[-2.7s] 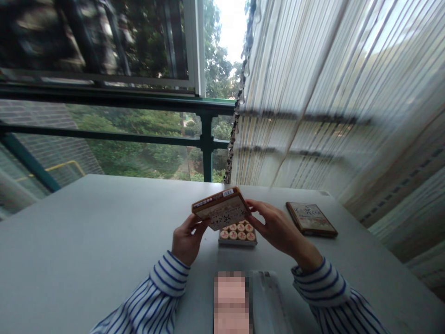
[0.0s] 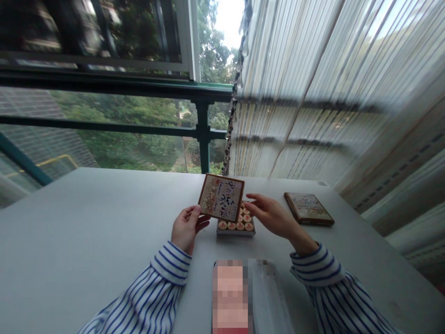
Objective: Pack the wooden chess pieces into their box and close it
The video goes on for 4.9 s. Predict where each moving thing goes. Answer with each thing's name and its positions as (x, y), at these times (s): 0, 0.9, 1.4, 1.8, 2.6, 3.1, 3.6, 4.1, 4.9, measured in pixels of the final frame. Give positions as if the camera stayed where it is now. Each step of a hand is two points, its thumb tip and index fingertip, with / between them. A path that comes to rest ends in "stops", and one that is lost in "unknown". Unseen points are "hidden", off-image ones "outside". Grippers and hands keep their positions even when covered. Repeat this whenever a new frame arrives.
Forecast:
printed Chinese chess box lid: (222, 198) (228, 200) (229, 201) (226, 210) (228, 213) (225, 205) (231, 207) (234, 214) (236, 214)
left hand: (201, 207)/(199, 208) (210, 214)/(207, 216) (212, 214)/(209, 211) (203, 209)/(200, 204) (203, 210)/(201, 204) (200, 207)/(198, 205) (209, 213)/(207, 211) (220, 260)/(205, 205) (221, 267)/(211, 211)
right hand: (246, 205)/(244, 197) (245, 206)/(239, 200) (247, 205)/(241, 198) (246, 211)/(238, 203) (248, 211)/(242, 199) (252, 202)/(247, 194) (256, 197)/(249, 194) (258, 199)/(250, 196) (259, 199)/(251, 195)

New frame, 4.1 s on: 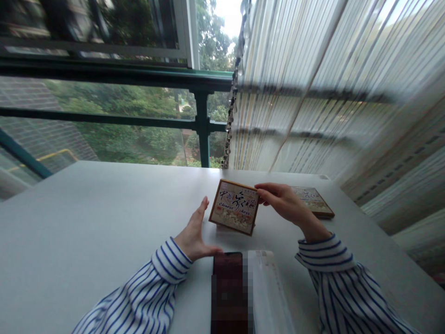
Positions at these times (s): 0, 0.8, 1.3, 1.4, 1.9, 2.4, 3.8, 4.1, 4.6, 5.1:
printed Chinese chess box lid: (234, 207) (236, 206) (235, 207) (235, 206) (223, 192) (217, 192) (225, 203) (228, 195) (239, 186) (238, 184)
left hand: (220, 251)/(205, 198) (221, 258)/(211, 203) (217, 224)/(215, 202) (217, 222)/(215, 202) (207, 207)/(204, 197) (198, 202)/(197, 197) (207, 214)/(204, 197) (210, 202)/(209, 191) (220, 188)/(220, 174) (220, 185)/(220, 173)
right hand: (258, 191)/(250, 188) (259, 192)/(252, 188) (258, 191)/(251, 188) (258, 190)/(251, 187) (249, 204)/(244, 183) (239, 219)/(231, 200) (250, 207)/(242, 193) (255, 202)/(248, 185) (266, 190)/(259, 179) (261, 185)/(255, 177)

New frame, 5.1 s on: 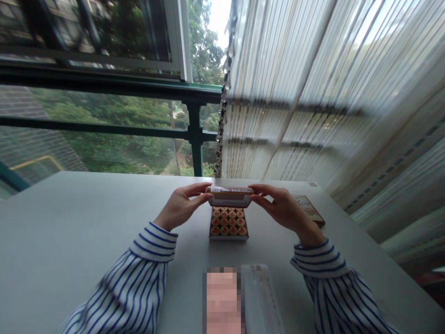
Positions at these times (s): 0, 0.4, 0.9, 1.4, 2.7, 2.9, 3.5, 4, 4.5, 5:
left hand: (212, 198)/(212, 184) (212, 189)/(211, 178) (214, 188)/(214, 178) (214, 190)/(213, 181) (213, 191)/(214, 184) (213, 191)/(215, 185) (213, 193)/(215, 187) (213, 194)/(215, 190) (213, 196)/(215, 193) (213, 199)/(216, 195)
right hand: (253, 197)/(247, 189) (250, 189)/(245, 182) (249, 189)/(245, 182) (249, 191)/(245, 183) (248, 194)/(243, 188) (248, 193)/(243, 188) (249, 195)/(244, 190) (249, 197)/(245, 193) (250, 199)/(245, 194) (251, 202)/(246, 198)

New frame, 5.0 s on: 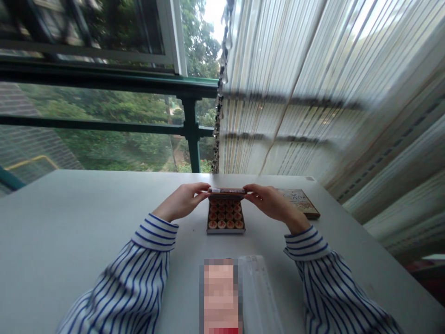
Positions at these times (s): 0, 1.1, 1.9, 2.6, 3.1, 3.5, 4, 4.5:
printed Chinese chess box lid: (227, 193) (226, 201) (227, 206) (227, 208) (226, 209) stops
left hand: (210, 194)/(213, 190) (209, 205)/(211, 196) (208, 215)/(210, 203) (207, 221)/(211, 209) (207, 226)/(210, 214) (208, 228)/(211, 216) (208, 229)/(211, 219) (209, 230)/(212, 221)
right hand: (247, 196)/(242, 192) (248, 205)/(243, 197) (249, 214)/(243, 204) (249, 221)/(242, 210) (250, 224)/(242, 214) (250, 227)/(243, 217) (249, 230)/(243, 219) (249, 231)/(243, 221)

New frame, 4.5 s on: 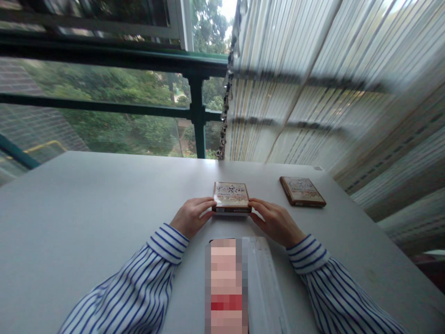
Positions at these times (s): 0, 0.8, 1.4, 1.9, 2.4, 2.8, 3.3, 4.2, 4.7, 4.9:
left hand: (214, 211)/(217, 203) (215, 212)/(217, 207) (217, 214)/(221, 207) (217, 211)/(221, 207) (222, 205)/(222, 202) (226, 204)/(225, 190) (227, 203)/(225, 190) (228, 195)/(230, 185) unknown
right hand: (253, 214)/(248, 205) (252, 217)/(247, 208) (249, 217)/(244, 211) (249, 216)/(244, 211) (248, 211)/(243, 206) (248, 209)/(243, 204) (232, 198)/(229, 186) (236, 199)/(236, 186) unknown

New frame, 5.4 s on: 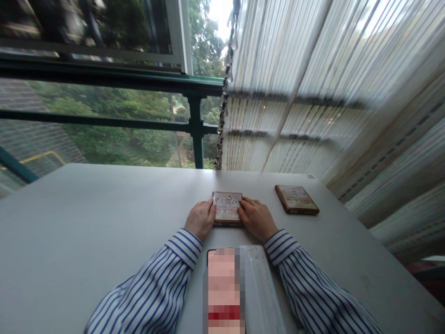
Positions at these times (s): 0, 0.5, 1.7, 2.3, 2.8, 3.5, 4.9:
printed Chinese chess box lid: (227, 208) (226, 207) (228, 206) (229, 206) (230, 204) (231, 206) (238, 204)
box base with wooden chess pieces: hidden (227, 224) (227, 223) (228, 223) (230, 222) (231, 224) (239, 223)
left hand: (216, 206)/(217, 201) (210, 201)/(217, 199) (217, 198)/(213, 195) (220, 204)/(216, 198) (219, 203)/(216, 197) (217, 203)/(220, 202) (226, 200)/(225, 202)
right hand: (240, 208)/(239, 201) (240, 208)/(239, 201) (241, 209)/(240, 202) (242, 209)/(241, 201) (246, 204)/(246, 198) (245, 204)/(242, 203) (255, 201)/(256, 198)

